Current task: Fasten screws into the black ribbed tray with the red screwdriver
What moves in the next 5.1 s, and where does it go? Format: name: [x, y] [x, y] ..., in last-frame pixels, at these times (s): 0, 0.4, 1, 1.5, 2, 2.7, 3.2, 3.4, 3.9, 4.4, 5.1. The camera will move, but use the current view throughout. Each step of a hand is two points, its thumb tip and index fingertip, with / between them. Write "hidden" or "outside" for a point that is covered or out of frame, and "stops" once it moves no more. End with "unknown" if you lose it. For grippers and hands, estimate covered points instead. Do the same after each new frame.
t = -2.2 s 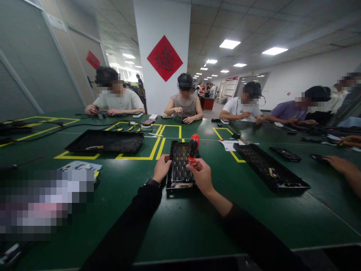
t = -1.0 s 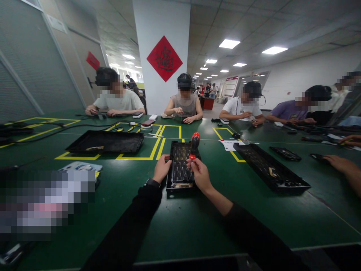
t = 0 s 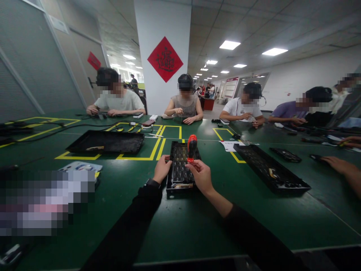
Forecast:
right hand: [189, 165]/[189, 164] [191, 164]/[187, 163] [191, 163]/[187, 160] [191, 164]/[188, 161] [192, 163]/[189, 162] [189, 166]/[190, 163] [192, 164]/[196, 152] [191, 163]/[196, 152] [189, 165]/[187, 166] [190, 164]/[189, 163] [190, 165]/[191, 165]

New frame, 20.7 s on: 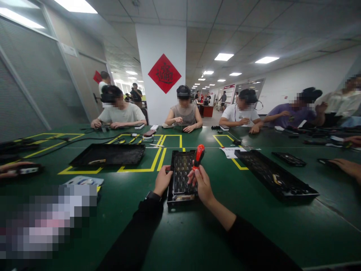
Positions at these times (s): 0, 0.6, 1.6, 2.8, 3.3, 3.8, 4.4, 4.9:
left hand: [172, 171]/[171, 167] [172, 171]/[171, 167] [172, 171]/[172, 167] [172, 171]/[172, 167] [172, 171]/[171, 167] [172, 171]/[171, 167] [172, 171]/[171, 167] [130, 177]/[111, 180]
right hand: [197, 169]/[192, 168] [195, 170]/[194, 166] [194, 171]/[192, 166] [197, 171]/[196, 163] [196, 171]/[193, 166] [198, 170]/[197, 162] stops

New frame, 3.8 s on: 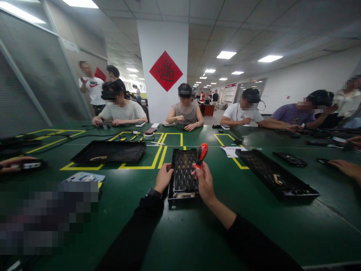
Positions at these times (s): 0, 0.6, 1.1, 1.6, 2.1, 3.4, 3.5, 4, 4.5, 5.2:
left hand: [172, 169]/[172, 165] [172, 169]/[172, 165] [131, 174]/[112, 177] [123, 176]/[97, 182] [148, 167]/[137, 163] [172, 168]/[171, 165] stops

